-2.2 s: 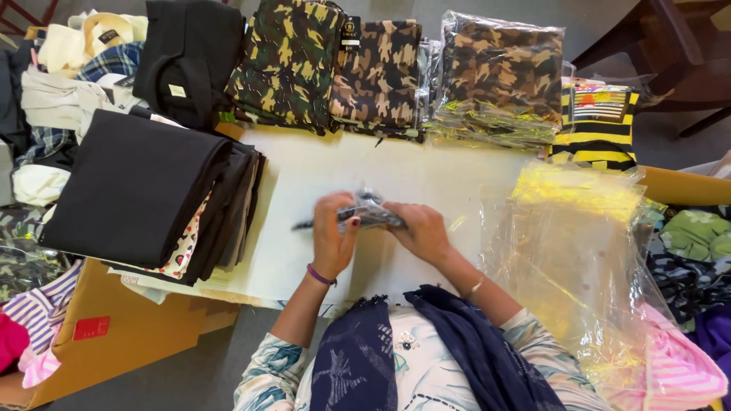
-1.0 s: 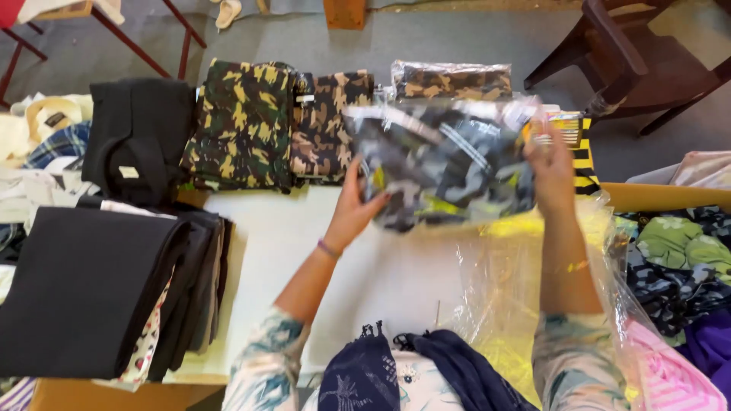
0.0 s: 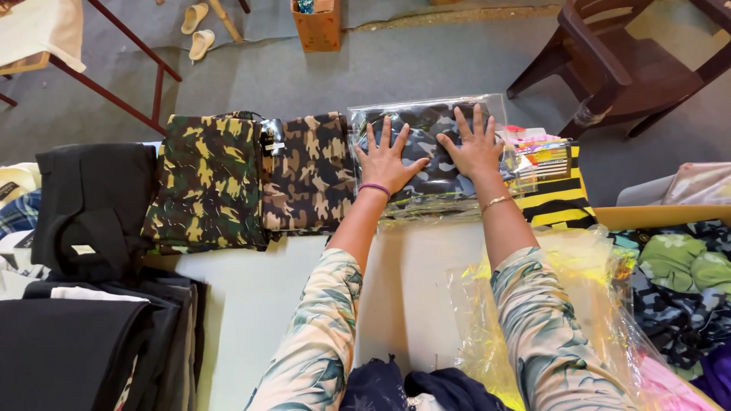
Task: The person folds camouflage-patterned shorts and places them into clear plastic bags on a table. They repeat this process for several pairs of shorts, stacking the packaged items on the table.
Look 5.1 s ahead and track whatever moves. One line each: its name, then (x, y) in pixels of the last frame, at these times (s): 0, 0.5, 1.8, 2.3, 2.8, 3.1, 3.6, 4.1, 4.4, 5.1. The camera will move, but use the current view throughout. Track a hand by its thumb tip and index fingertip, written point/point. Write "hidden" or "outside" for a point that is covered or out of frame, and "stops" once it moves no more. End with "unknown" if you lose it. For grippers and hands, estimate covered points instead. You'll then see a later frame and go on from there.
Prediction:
bagged blue-gray camouflage shorts: (428, 143) (442, 167) stops
green camouflage shorts: (208, 179) (208, 179) (208, 179) (208, 179) (208, 179) (208, 179) (205, 184) (147, 324) (305, 408) (332, 303)
left hand: (429, 161)/(407, 123) (337, 248)/(330, 227) (276, 352)/(277, 340) outside/(369, 404) (309, 313)/(305, 295) (236, 240)/(240, 233) (216, 210)/(215, 217) (187, 305)/(181, 270) (310, 334)/(291, 305) (339, 357)/(342, 337)
right hand: (437, 138)/(457, 107) (515, 266)/(548, 245) (492, 330)/(512, 304) (494, 333)/(515, 309) (380, 366)/(384, 326) (383, 361)/(389, 325) (401, 382)/(400, 366) (368, 375)/(391, 327) (389, 390)/(357, 338) (391, 329)/(399, 296)

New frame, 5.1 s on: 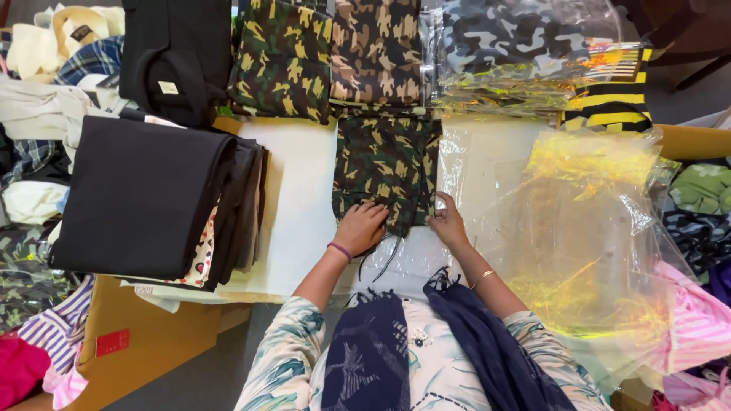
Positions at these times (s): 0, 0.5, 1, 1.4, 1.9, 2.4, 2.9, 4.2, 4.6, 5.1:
green camouflage shorts: (386, 171) (390, 185) (389, 176) (396, 197) (402, 194) (400, 193) (463, 203) (523, 228) (525, 221) (509, 223)
clear plastic bag: (411, 217) (411, 217) (411, 217) (411, 217) (411, 217) (411, 217) (384, 202) (334, 220) (277, 206) (357, 224)
left hand: (382, 228)/(387, 210) (387, 231)/(397, 215) (384, 224)/(391, 198) (373, 222)/(356, 197) (375, 213)/(369, 207) (403, 243)/(411, 229) (370, 250)/(367, 239) (373, 237)/(365, 216) (339, 222)/(346, 201) (387, 252)/(382, 229)
right hand: (426, 218)/(436, 192) (427, 247)/(423, 233) (428, 224)/(420, 237) (437, 234)/(445, 222) (413, 200)/(425, 171) (381, 219)/(400, 197) (476, 189)/(466, 193) (516, 226)/(519, 221) (515, 220)/(517, 216) (497, 231)/(505, 226)

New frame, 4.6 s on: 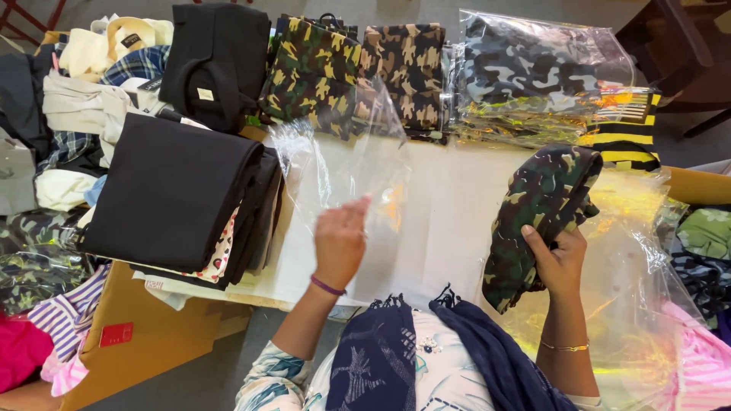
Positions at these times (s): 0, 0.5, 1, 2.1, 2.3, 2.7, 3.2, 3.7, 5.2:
green camouflage shorts: (539, 221) (524, 225) (506, 229) (434, 228) (467, 228) (503, 229) (433, 284) (441, 268) (410, 224)
clear plastic bag: (340, 160) (379, 217) (386, 198) (357, 256) (331, 227) (324, 214) (346, 202) (379, 202) (395, 218)
left hand: (357, 218)/(365, 198) (395, 257)/(392, 234) (387, 207)/(381, 210) (330, 259)/(330, 256) (277, 222)/(283, 201) (336, 237)/(340, 237) (387, 220)/(391, 212) (422, 236)/(427, 221) (451, 290)/(473, 275)
right hand: (526, 227)/(529, 223) (508, 237)/(516, 233) (492, 247)/(502, 241) (427, 248)/(433, 241) (456, 244)/(469, 242) (488, 243)/(494, 235) (441, 295)/(449, 285) (426, 290)/(433, 282) (404, 241)/(403, 230)

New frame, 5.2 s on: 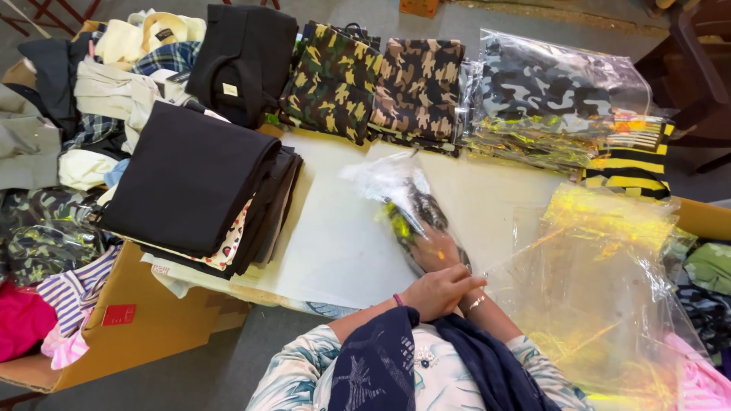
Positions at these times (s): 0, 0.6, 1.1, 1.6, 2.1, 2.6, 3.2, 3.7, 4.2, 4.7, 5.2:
green camouflage shorts: (420, 228) (409, 251) (405, 264) (398, 251) (389, 244) (388, 245) (378, 243) (371, 208) (364, 204) (418, 207) (422, 182)
clear plastic bag: (409, 217) (404, 240) (403, 250) (400, 247) (393, 245) (393, 245) (386, 245) (379, 215) (374, 214) (421, 207) (422, 182)
left hand: (459, 292)/(482, 278) (379, 258)/(375, 237) (344, 222)/(332, 213) (341, 215)/(337, 216) (338, 220)/(335, 222) (332, 220)/(328, 221) (337, 215)/(325, 219) (369, 207)/(358, 179) (375, 276)/(385, 248) (389, 213)/(399, 203) (384, 186)/(388, 162)
right hand: (413, 244)/(413, 234) (420, 238)/(423, 221) (383, 256)/(390, 253) (378, 264)/(382, 228) (364, 248)/(372, 204) (350, 252)/(349, 220) (351, 256)/(347, 232) (399, 259)/(412, 266) (454, 244)/(455, 231) (458, 240)/(487, 198) (456, 201)/(456, 189)

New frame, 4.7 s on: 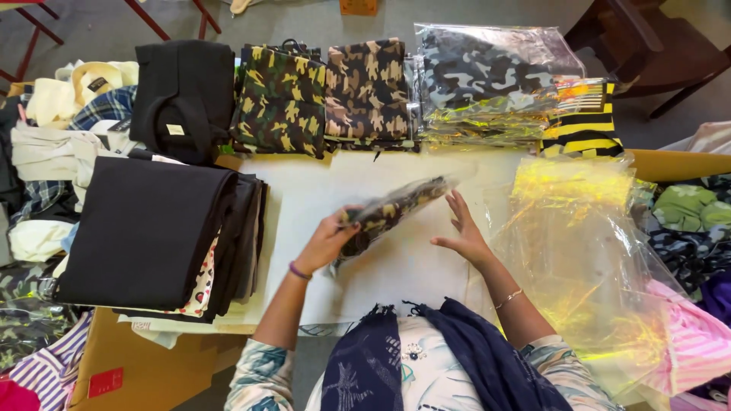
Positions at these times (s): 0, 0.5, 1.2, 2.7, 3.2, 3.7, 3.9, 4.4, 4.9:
green camouflage shorts: (386, 215) (384, 190) (377, 204) (372, 230) (373, 224) (448, 70) (481, 39) (486, 62) (487, 62)
clear plastic bag: (388, 213) (384, 190) (379, 211) (372, 229) (373, 222) (450, 65) (481, 37) (486, 61) (486, 62)
left hand: (358, 226)/(366, 214) (346, 201)/(346, 177) (356, 275)/(368, 270) (339, 258)/(331, 217) (340, 212)/(330, 189) (326, 228)/(292, 212) (327, 244)/(295, 224) (326, 255)/(312, 236) (328, 256)/(322, 239)
right hand: (432, 239)/(453, 191) (422, 201)/(420, 189) (434, 257)/(424, 250) (404, 246)/(389, 209) (415, 220)/(420, 181) (524, 40)/(559, 14) (557, 65)/(569, 68) (547, 86)/(556, 83) (528, 87)/(580, 65)

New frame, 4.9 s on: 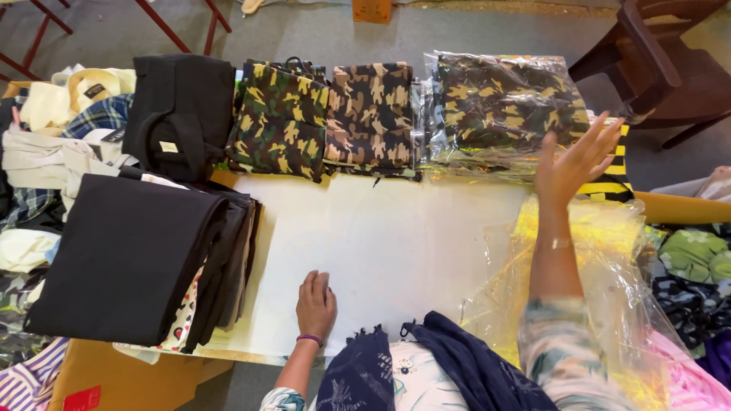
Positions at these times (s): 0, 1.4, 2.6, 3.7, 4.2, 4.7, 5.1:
clear plastic bag: hidden (351, 269) (357, 279) (357, 279) (347, 258) (331, 255) (329, 252)
brown camouflage shorts: (370, 115) (370, 115) (395, 231) (371, 242) (421, 235) (432, 269) (421, 303)
left hand: (327, 288)/(322, 270) (309, 250)/(277, 232) (391, 222)/(391, 212) (374, 271)/(362, 256) (368, 297)/(367, 287) (365, 268)/(370, 249) (378, 278)/(368, 263)
right hand: (549, 130)/(607, 113) (406, 307)/(406, 279) (419, 274)/(470, 225) (378, 255)/(381, 252) (424, 255)/(425, 242) (451, 300)/(446, 288) (442, 326)/(438, 320)

